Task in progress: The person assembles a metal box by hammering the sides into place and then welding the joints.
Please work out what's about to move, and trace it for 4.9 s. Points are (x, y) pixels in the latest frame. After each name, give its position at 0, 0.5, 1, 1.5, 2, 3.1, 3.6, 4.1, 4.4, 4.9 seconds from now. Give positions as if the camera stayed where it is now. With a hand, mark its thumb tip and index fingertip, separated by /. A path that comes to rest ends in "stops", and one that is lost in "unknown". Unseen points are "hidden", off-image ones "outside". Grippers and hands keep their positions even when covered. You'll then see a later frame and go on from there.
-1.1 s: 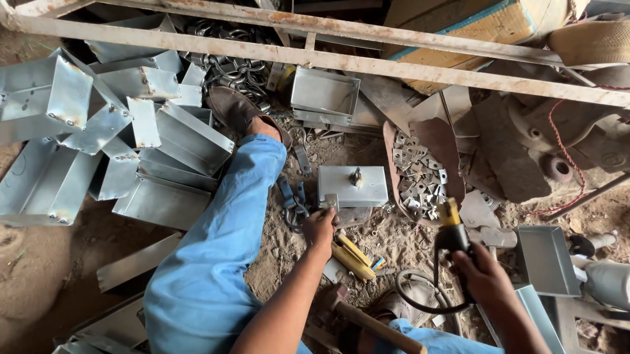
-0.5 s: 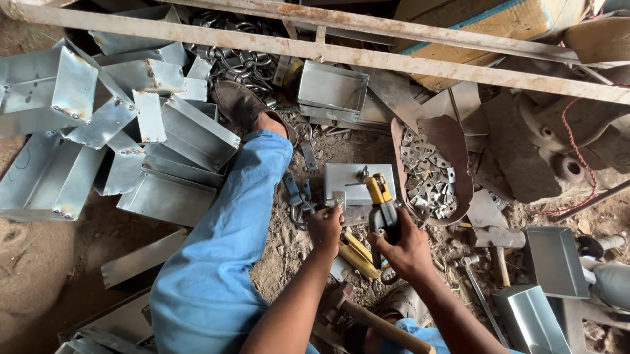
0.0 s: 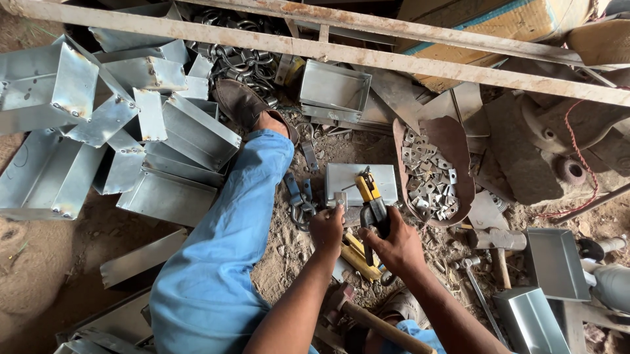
yellow and black welding electrode holder: (374, 205) (376, 204) (377, 202) (374, 204) (373, 205) (377, 206) (390, 205) (385, 217) stops
left hand: (339, 207)/(342, 215) (339, 208)/(343, 217) (340, 206)/(343, 215) (341, 208)/(344, 216) (340, 209)/(343, 217) (341, 213)/(340, 212) (340, 208)/(342, 217) (351, 230)/(353, 249) (366, 240)/(358, 262) (366, 241)/(359, 264)
right hand: (360, 231)/(381, 217) (363, 229)/(379, 218) (365, 226)/(381, 216) (362, 227)/(377, 215) (366, 230)/(377, 218) (367, 229)/(381, 217) (376, 229)/(387, 218) (371, 240)/(383, 230) (371, 241)/(380, 233) (369, 240)/(381, 236)

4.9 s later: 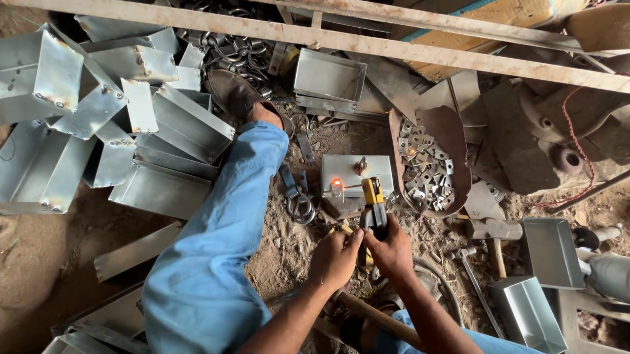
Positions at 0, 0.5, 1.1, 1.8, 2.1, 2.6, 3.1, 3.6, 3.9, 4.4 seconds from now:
yellow and black welding electrode holder: (375, 207) (376, 207) (377, 205) (373, 205) (374, 204) (363, 195) stops
left hand: (360, 230)/(353, 253) (361, 232)/(354, 245) (362, 229)/(356, 247) (359, 228)/(353, 243) (359, 232)/(351, 248) (362, 238)/(361, 235) (355, 236)/(361, 236) (357, 238)/(356, 238) (358, 238)/(357, 240) (360, 237)/(359, 235)
right hand: (363, 230)/(375, 225) (365, 233)/(378, 228) (365, 228)/(377, 218) (363, 228)/(376, 224) (362, 232)/(377, 218) (353, 225)/(373, 193) (351, 228)/(371, 193) (352, 230)/(368, 197) (352, 230)/(366, 199) (351, 227)/(370, 193)

